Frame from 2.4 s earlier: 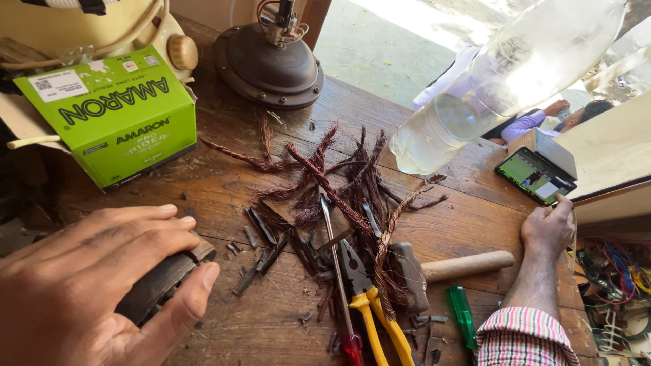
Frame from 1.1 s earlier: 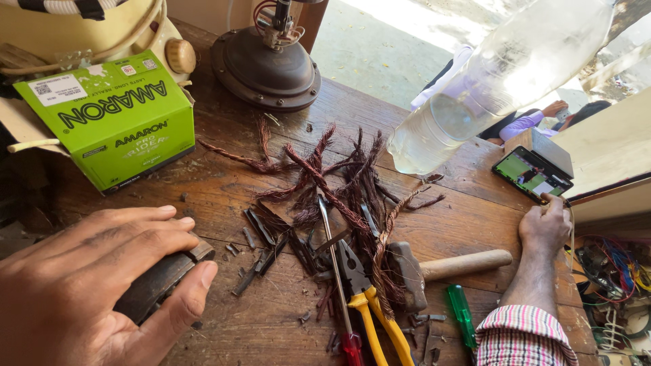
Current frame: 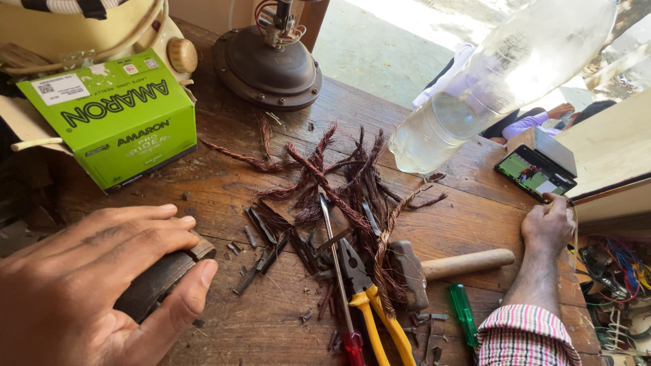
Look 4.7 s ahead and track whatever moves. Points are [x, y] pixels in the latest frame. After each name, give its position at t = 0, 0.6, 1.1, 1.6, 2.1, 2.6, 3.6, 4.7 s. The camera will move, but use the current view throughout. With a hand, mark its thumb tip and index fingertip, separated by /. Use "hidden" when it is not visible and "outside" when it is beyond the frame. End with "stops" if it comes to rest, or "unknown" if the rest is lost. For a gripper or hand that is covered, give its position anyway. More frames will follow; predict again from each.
round metal motor stator: [154, 280] [153, 278] [152, 278] [151, 279] [158, 278] [172, 273] [154, 283] [168, 268]
left hand: [210, 264]/[185, 241] [209, 265]/[186, 239] [210, 265]/[186, 240] [208, 266]/[187, 241] [208, 267]/[185, 240] [219, 268]/[197, 238] [200, 271]/[184, 242] [134, 275]/[173, 237]
right hand: [543, 196]/[551, 177] [546, 196]/[560, 188] [547, 195]/[563, 183] [547, 197]/[563, 183] [548, 186]/[568, 176] [537, 210]/[552, 205] [544, 184]/[570, 176] [194, 308]/[196, 284]

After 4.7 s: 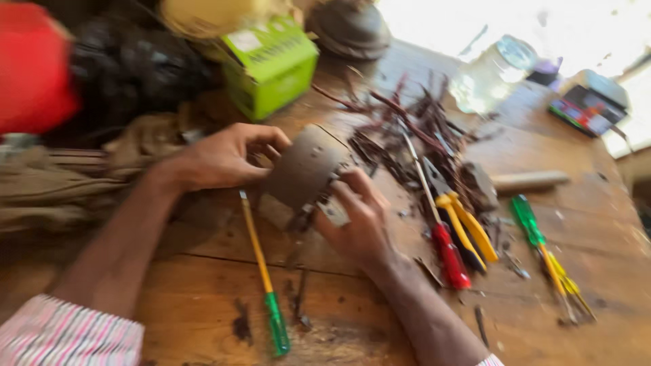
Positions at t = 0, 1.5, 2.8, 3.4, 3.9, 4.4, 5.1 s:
round metal motor stator: [305, 175] [295, 182] [286, 204] [267, 224] [265, 223] [258, 227] [260, 221]
left hand: [286, 179]/[304, 155] [294, 194]/[308, 183] [283, 216]/[296, 212] [246, 230]/[262, 229] [247, 229]/[262, 228] [236, 233]/[252, 231] [241, 227]/[257, 226]
right hand: [323, 205]/[328, 183] [321, 201]/[313, 190] [555, 115]/[595, 89] [588, 132]/[605, 117] [588, 134]/[599, 122] [594, 129]/[611, 119] [591, 130]/[596, 117]

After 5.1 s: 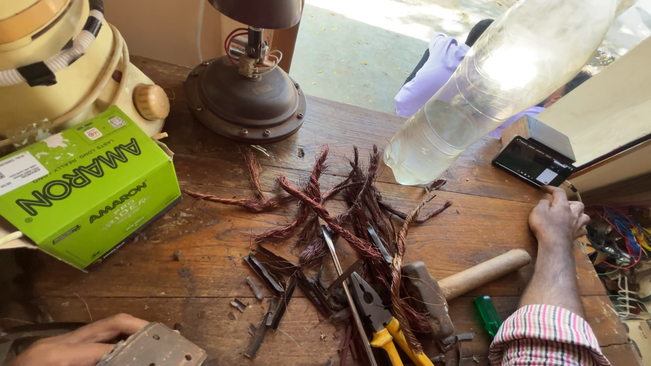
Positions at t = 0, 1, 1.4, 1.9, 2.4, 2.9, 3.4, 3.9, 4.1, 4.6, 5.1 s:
left hand: outside/[151, 356] outside/[152, 354] outside/[155, 350] outside/[156, 352] outside/[157, 351] [127, 358]/[159, 355] [121, 364]/[156, 356] [124, 358]/[159, 354] [125, 363]/[157, 353] outside/[153, 353] outside/[155, 354]
right hand: [542, 188]/[544, 171] [542, 190]/[548, 172] [540, 188]/[552, 170] [540, 190]/[545, 172] [539, 187]/[555, 171] [539, 192]/[549, 176] [539, 188]/[552, 168] [538, 190]/[560, 168] [539, 186]/[565, 166] [542, 185]/[548, 170] [542, 187]/[543, 172]

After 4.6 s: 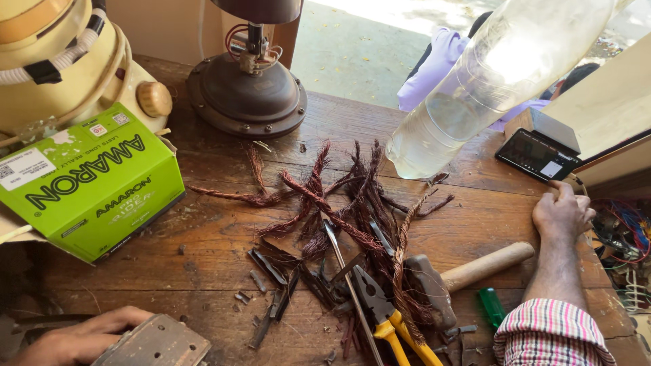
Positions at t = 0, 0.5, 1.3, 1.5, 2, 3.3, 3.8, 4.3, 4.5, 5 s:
round metal motor stator: [155, 346] [155, 344] [154, 343] [158, 342] outside [156, 350] [175, 335] [155, 364] [159, 355] [167, 339]
left hand: outside/[161, 346] [133, 364]/[163, 347] outside/[162, 345] outside/[166, 345] [159, 365]/[188, 334] [157, 356]/[196, 324] [166, 363]/[193, 349] outside/[187, 354] outside/[190, 344] [177, 322]/[183, 285]
right hand: [546, 177]/[552, 163] [546, 179]/[547, 164] [542, 179]/[566, 163] [543, 172]/[575, 162] [517, 167]/[503, 154] [192, 359]/[195, 348] [215, 353]/[227, 337] outside/[199, 358] outside/[203, 353] [214, 342]/[221, 325]

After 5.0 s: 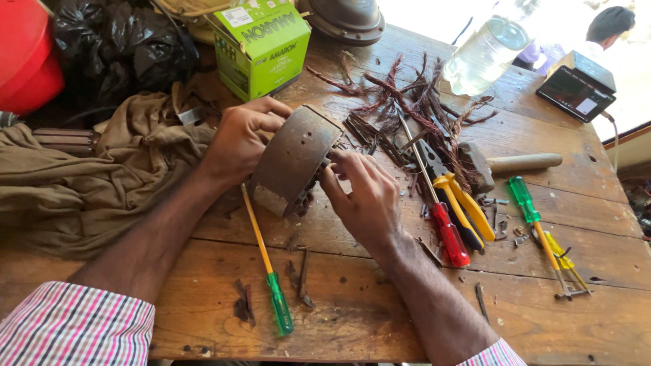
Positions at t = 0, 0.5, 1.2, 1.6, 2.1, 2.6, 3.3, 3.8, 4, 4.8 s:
left hand: [301, 152]/[306, 128] [298, 154]/[303, 142] [291, 148]/[301, 151] [293, 160]/[300, 144] [289, 162]/[296, 132] [286, 155]/[286, 139] [281, 155]/[284, 149] [284, 156]/[287, 143] [284, 155]/[288, 144] [283, 164]/[288, 148]
right hand: [325, 168]/[333, 154] [320, 171]/[329, 159] [314, 186]/[317, 174] [316, 190]/[315, 179] [319, 176]/[324, 168] [324, 176]/[330, 168] [322, 178]/[327, 169] [324, 176]/[331, 167] [323, 176]/[332, 166] [326, 173]/[331, 162]

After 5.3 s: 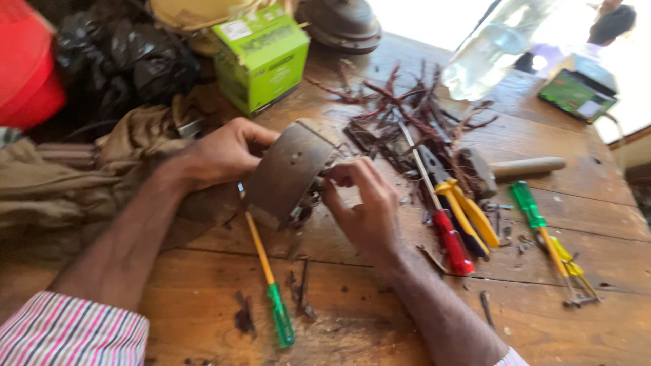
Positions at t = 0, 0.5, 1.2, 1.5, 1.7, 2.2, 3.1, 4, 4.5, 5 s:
round metal motor stator: [291, 176] [301, 164] [310, 156] [309, 156] [311, 156] [305, 157] [304, 158] [307, 158] [309, 159] [301, 165]
left hand: [285, 174]/[302, 160] [294, 162]/[307, 155] [295, 135]/[301, 146] [293, 135]/[300, 141] [299, 139]/[301, 142] [289, 139]/[304, 145] [293, 139]/[312, 141] [295, 152]/[314, 150] [297, 160]/[315, 149] [302, 162]/[311, 136]
right hand: [328, 185]/[332, 173] [334, 185]/[342, 172] [336, 176]/[339, 170] [334, 176]/[339, 171] [333, 176]/[336, 171] [331, 177]/[334, 174] [329, 176]/[334, 168] [322, 192]/[320, 170] [320, 186]/[320, 166] [318, 174]/[334, 167]

